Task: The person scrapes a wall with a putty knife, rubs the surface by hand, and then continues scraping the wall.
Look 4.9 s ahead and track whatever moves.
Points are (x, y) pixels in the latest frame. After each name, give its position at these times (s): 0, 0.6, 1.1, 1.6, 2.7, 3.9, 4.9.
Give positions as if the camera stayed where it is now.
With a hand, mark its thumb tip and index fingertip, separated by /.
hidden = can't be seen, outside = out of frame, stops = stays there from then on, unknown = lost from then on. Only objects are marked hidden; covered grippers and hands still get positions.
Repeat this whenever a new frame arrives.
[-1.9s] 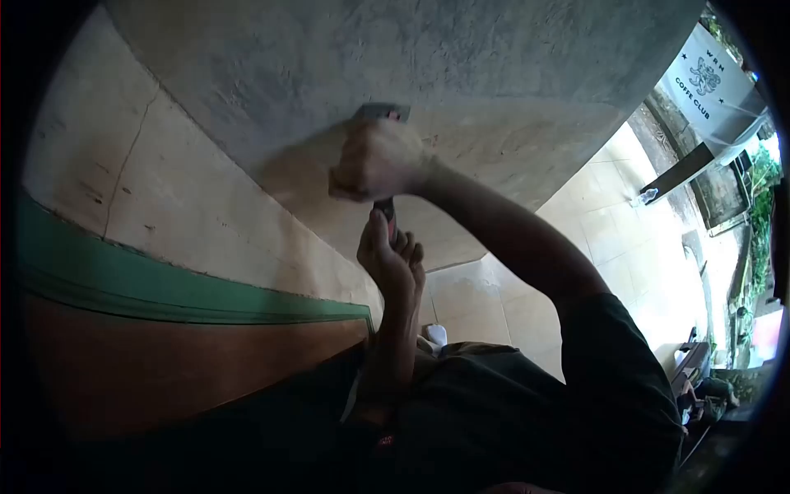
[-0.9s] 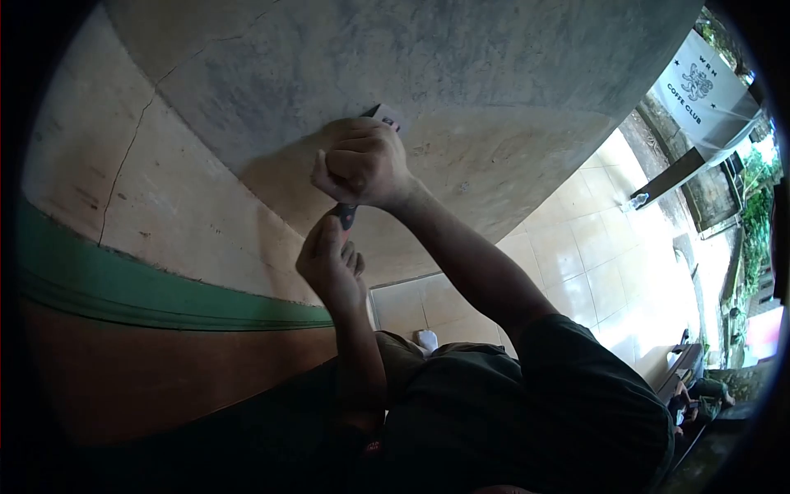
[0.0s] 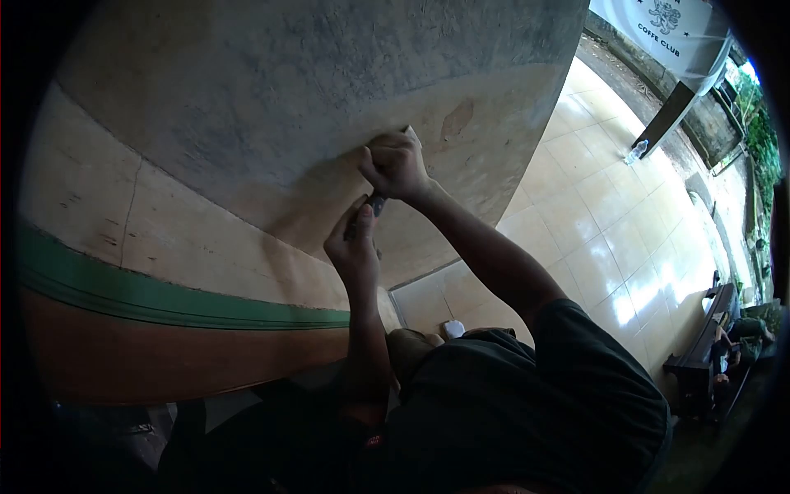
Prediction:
putty knife with black and red handle: (388, 175) (435, 228) (499, 239) (412, 246) (310, 189) (297, 187) (309, 188)
left hand: (362, 208)/(365, 204) (406, 260)/(424, 253) (452, 281)/(455, 281) (406, 238)/(405, 234) (317, 178)/(319, 175) (301, 176)/(309, 174) (305, 176)/(314, 177)
right hand: (363, 152)/(378, 166) (423, 246)/(423, 237) (482, 253)/(481, 245) (449, 261)/(425, 231) (342, 208)/(329, 201) (333, 203)/(318, 187) (344, 211)/(324, 189)

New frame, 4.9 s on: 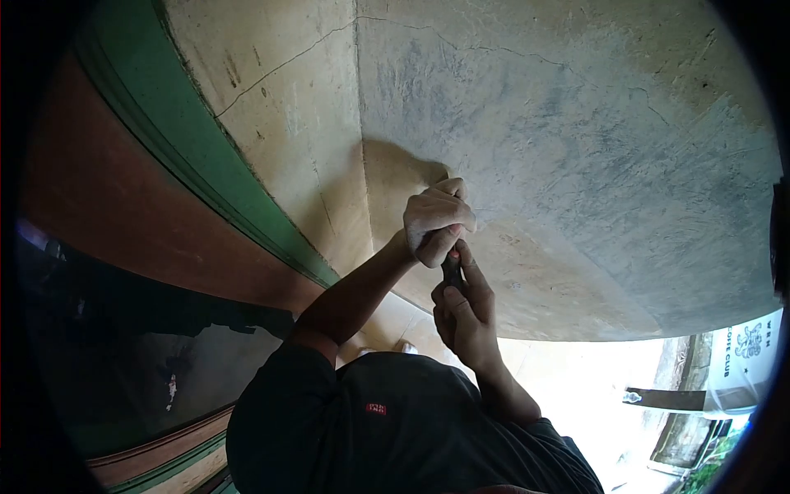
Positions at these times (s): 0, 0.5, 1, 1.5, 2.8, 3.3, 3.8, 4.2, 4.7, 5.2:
putty knife with black and red handle: (451, 232) (436, 206) (465, 285) (437, 254) (482, 203) (471, 191) (516, 214) (481, 261) (477, 381) (536, 403)
folded piece of sandpaper: hidden hidden hidden hidden hidden hidden hidden (419, 234) (444, 360) (499, 400)
left hand: (462, 229)/(464, 231) (451, 199)/(453, 199) (419, 296)/(446, 297) (388, 260)/(403, 252) (387, 134)/(407, 177) (356, 125)/(383, 164) (426, 153)/(439, 194) (385, 203)/(419, 209) (443, 340)/(456, 336) (470, 401)/(482, 373)
right hand: (452, 282)/(456, 241) (439, 250)/(438, 218) (454, 302)/(449, 285) (437, 273)/(451, 276) (458, 182)/(469, 191) (463, 169)/(473, 188) (518, 198)/(507, 210) (485, 245)/(476, 260) (461, 363)/(460, 361) (523, 390)/(516, 388)

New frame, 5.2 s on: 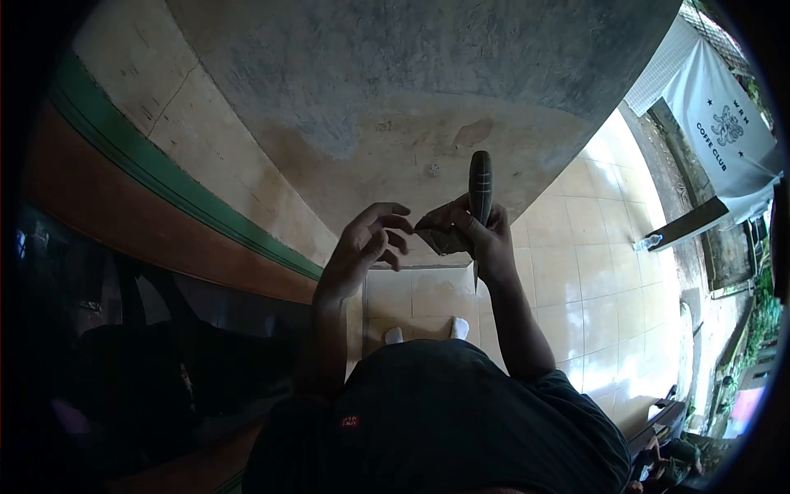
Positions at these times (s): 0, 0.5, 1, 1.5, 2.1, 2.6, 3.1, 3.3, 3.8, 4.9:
putty knife with black and red handle: (478, 220) (508, 210) (500, 220) (485, 242) (519, 252) (539, 266) (558, 259) (558, 264) (562, 262) (563, 269)
folded piece of sandpaper: (441, 236) (470, 213) (470, 240) (461, 252) (270, 97) (260, 77) (261, 89) (370, 125) (307, 125) (321, 93)
left hand: (396, 236)/(408, 221) (472, 228)/(465, 213) (459, 242)/(450, 242) (479, 262)/(448, 241) (274, 99)/(253, 89) (284, 79)/(259, 80) (304, 90)/(269, 91) (368, 116)/(331, 111) (305, 114)/(281, 106) (333, 88)/(306, 64)
right hand: (453, 213)/(448, 217) (485, 209)/(488, 214) (482, 223)/(478, 221) (467, 235)/(465, 241) (504, 252)/(507, 257) (525, 259)/(529, 265) (547, 258)/(549, 262) (548, 265)/(550, 269) (553, 263)/(554, 265) (554, 270)/(557, 273)

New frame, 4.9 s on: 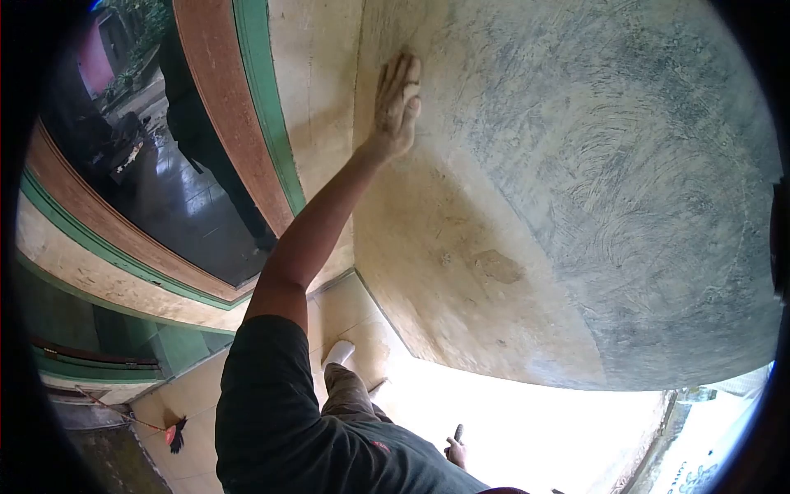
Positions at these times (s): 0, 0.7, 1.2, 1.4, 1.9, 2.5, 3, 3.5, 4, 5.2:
putty knife with black and red handle: (456, 445) (456, 444) (460, 453) (451, 453) (419, 432) (395, 434) (405, 454) (399, 481) (404, 479) (319, 394)
folded piece of sandpaper: (411, 89) (495, 134) (404, 22) (416, 157) outside outside (589, 69) (425, 91) (406, 133) (287, 391)
left hand: (424, 94)/(426, 55) (504, 155)/(492, 106) (413, 44)/(405, 19) (425, 158)/(415, 121) outside outside (603, 90)/(615, 32) (442, 95)/(414, 67) (421, 141)/(401, 110) (290, 419)/(290, 411)
right hand: (449, 437)/(449, 441) (449, 436)/(449, 440) (453, 442)/(452, 444) (446, 434)/(445, 436) (416, 422)/(413, 426) (393, 423)/(389, 427) (403, 443)/(401, 444) (393, 472)/(393, 476) (403, 470)/(400, 471) (295, 400)/(296, 398)

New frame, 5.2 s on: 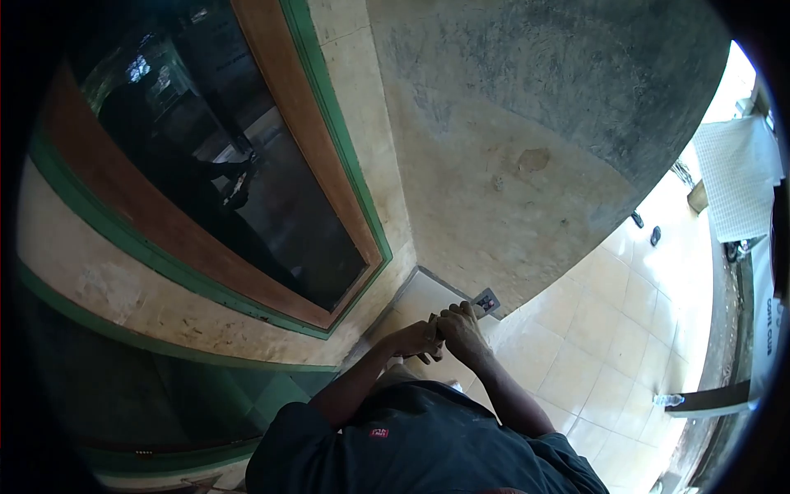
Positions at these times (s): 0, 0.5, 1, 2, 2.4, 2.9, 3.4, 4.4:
putty knife with black and red handle: (459, 316) (390, 252) (408, 178) (430, 155) (429, 158) (431, 158) (431, 168) (435, 161)
folded piece of sandpaper: (432, 329) (367, 267) (369, 193) (413, 174) (412, 176) (411, 183) (414, 190) (417, 179)
left hand: (444, 352)/(440, 348) (380, 290)/(389, 278) (391, 204)/(397, 187) (433, 175)/(430, 165) (429, 182)/(426, 181) (428, 191)/(426, 190) (430, 199)/(426, 198) (432, 188)/(427, 191)
right hand: (441, 334)/(441, 332) (403, 241)/(432, 220) (426, 161)/(418, 161) (439, 138)/(431, 145) (438, 140)/(432, 149) (438, 136)/(430, 146) (438, 147)/(431, 156) (443, 142)/(435, 151)

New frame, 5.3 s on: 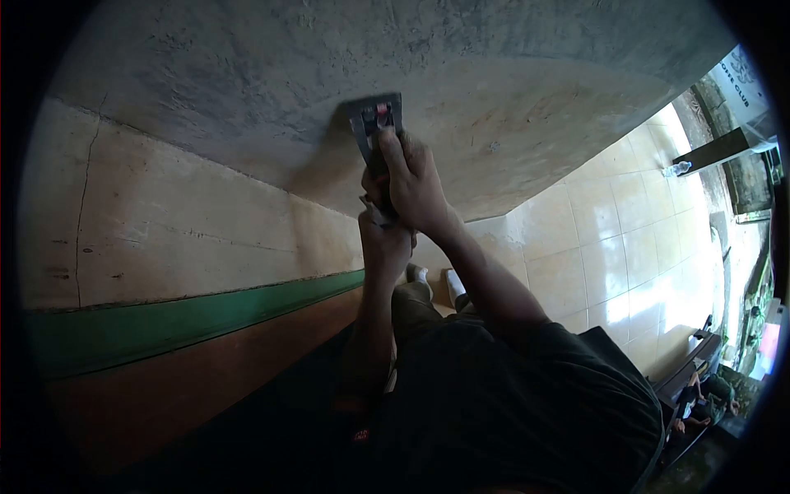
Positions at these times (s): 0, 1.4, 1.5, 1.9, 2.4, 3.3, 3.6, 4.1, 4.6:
putty knife with black and red handle: (385, 168) (386, 191) (397, 192) (404, 207) (412, 208) (377, 187) (388, 195) (382, 188) (356, 183)
folded piece of sandpaper: (373, 211) (383, 231) (395, 226) (390, 214) (383, 200) (358, 175) (375, 180) (363, 169) (333, 165)
left hand: (413, 206)/(412, 222) (417, 221)/(412, 245) (430, 215)/(426, 240) (396, 222)/(420, 233) (401, 201)/(391, 198) (385, 175)/(358, 177) (398, 184)/(362, 178) (398, 186)/(354, 177) (359, 164)/(354, 161)
right hand: (384, 131)/(377, 165) (383, 158)/(380, 181) (386, 159)/(385, 181) (402, 230)/(394, 215) (418, 218)/(413, 218) (387, 212)/(384, 198) (391, 222)/(388, 207) (386, 216)/(389, 209) (394, 224)/(386, 196)

